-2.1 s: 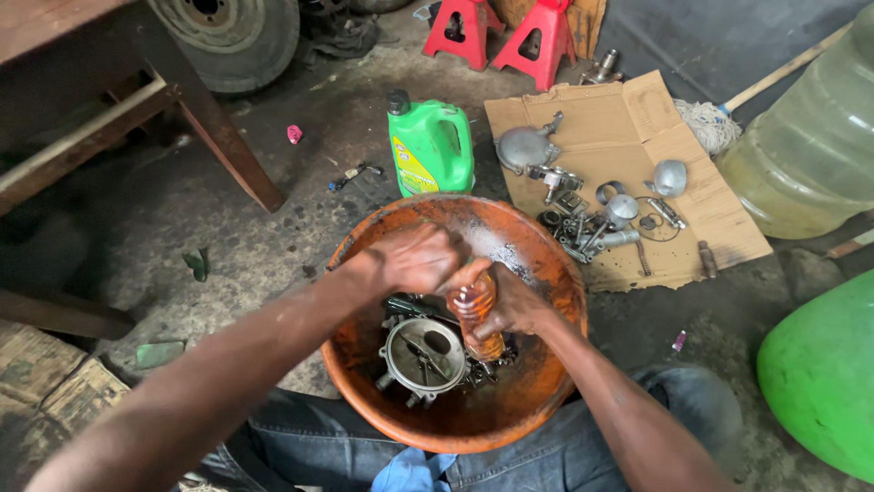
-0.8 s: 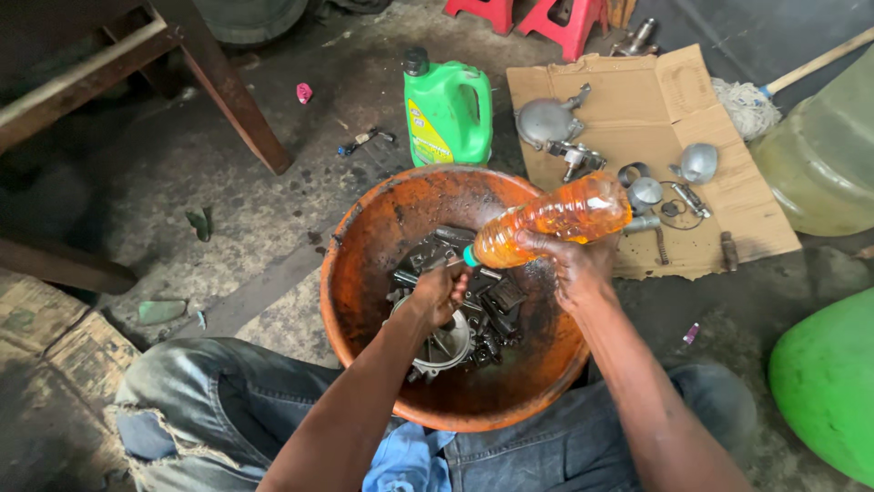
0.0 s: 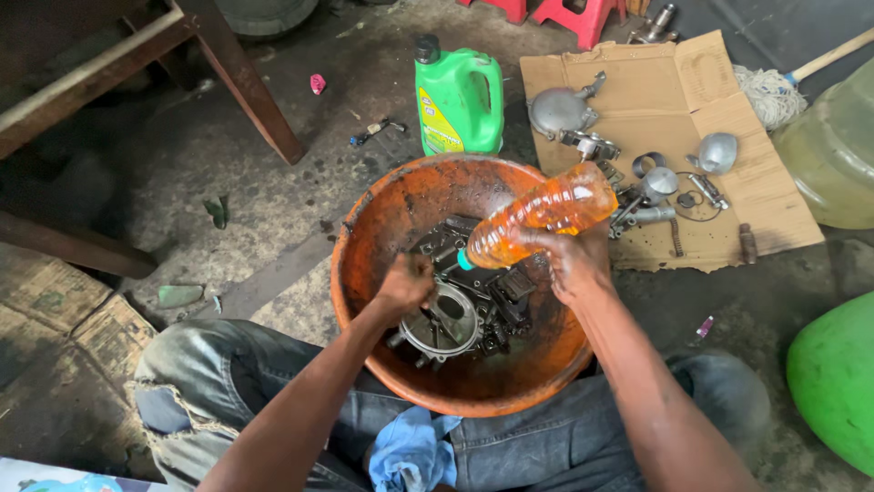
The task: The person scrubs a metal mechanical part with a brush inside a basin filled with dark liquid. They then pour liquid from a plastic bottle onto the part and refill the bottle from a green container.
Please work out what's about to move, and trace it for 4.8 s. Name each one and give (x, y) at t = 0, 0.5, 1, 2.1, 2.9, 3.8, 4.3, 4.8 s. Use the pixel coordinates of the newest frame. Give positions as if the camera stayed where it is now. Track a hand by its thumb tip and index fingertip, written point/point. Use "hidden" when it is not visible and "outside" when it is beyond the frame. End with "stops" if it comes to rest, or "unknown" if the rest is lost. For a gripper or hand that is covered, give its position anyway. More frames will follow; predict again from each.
clear plastic bottle of orange liquid: (539, 219) (551, 219) (549, 213) (557, 213) (560, 221) (569, 218) (571, 216) (578, 215)
round ribbed metal housing: (440, 320) (451, 295) (469, 283) (454, 260) (458, 255) stops
left hand: (429, 284)/(425, 285) (431, 272)/(424, 268) (440, 246)/(457, 262) (437, 245)/(449, 249) (445, 231)/(422, 249) (429, 222)/(405, 244) stops
right hand: (517, 236)/(540, 197) (540, 223)/(560, 191) (532, 218)/(562, 183) (542, 229)/(560, 186) (533, 245)/(555, 196) (538, 241)/(574, 190) (541, 237)/(574, 189) (550, 235)/(582, 193)

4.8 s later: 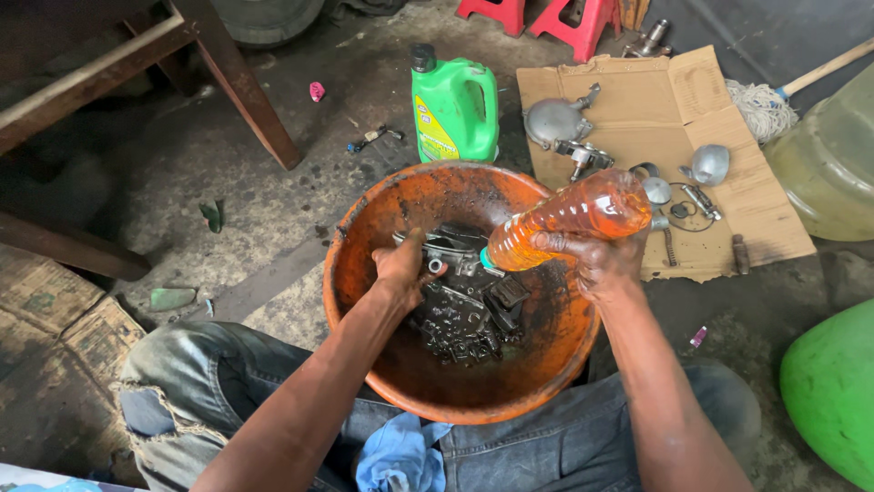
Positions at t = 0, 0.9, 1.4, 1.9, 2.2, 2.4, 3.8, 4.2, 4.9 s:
clear plastic bottle of orange liquid: (568, 223) (577, 209) (563, 219) (559, 219) (588, 207) (575, 203) (556, 223) stops
round ribbed metal housing: (449, 256) (449, 247) (454, 250) (455, 243) (456, 244) (466, 258) (456, 261) (467, 258) (468, 249)
left hand: (423, 230)/(398, 246) (425, 261)/(447, 256) (438, 267)/(459, 266) (439, 264)/(455, 261) (432, 258)/(439, 243) (433, 240)/(451, 245) (466, 221)/(458, 216) (467, 220)/(460, 234) (454, 214)/(460, 206)
right hand: (540, 242)/(572, 201) (562, 219)/(608, 180) (542, 231)/(570, 192) (538, 231)/(564, 194) (560, 217)/(596, 181) (551, 217)/(596, 181) (543, 225)/(569, 190) (541, 227)/(566, 192) (546, 217)/(568, 188)

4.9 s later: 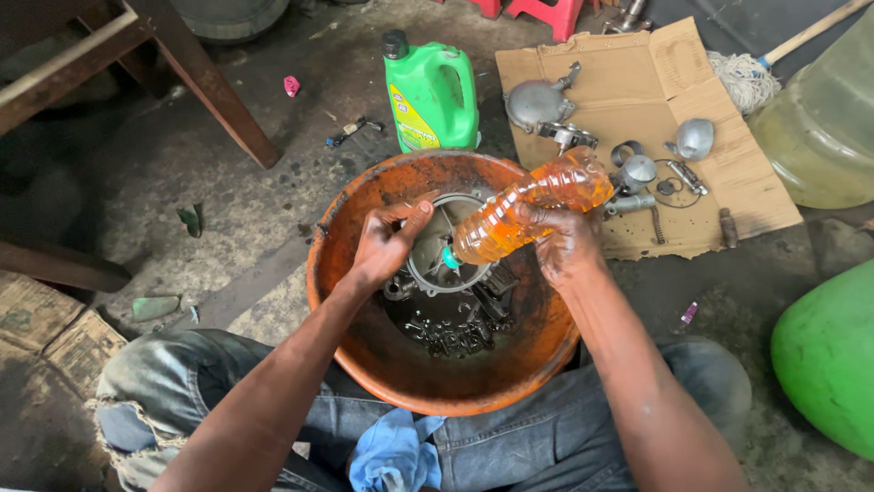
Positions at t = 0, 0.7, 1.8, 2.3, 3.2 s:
clear plastic bottle of orange liquid: (533, 208) (539, 201) (528, 209) (528, 213) (548, 192)
round ribbed metal housing: (448, 245) (425, 270) (441, 277) (435, 267) (397, 279)
left hand: (430, 209)/(437, 200) (438, 210)/(426, 219) (439, 224)/(432, 246) (418, 216)/(424, 241) (431, 220)/(427, 213)
right hand: (525, 208)/(546, 176) (527, 208)/(551, 177) (522, 208)/(541, 178) (525, 205)/(536, 179) (545, 193)/(566, 167)

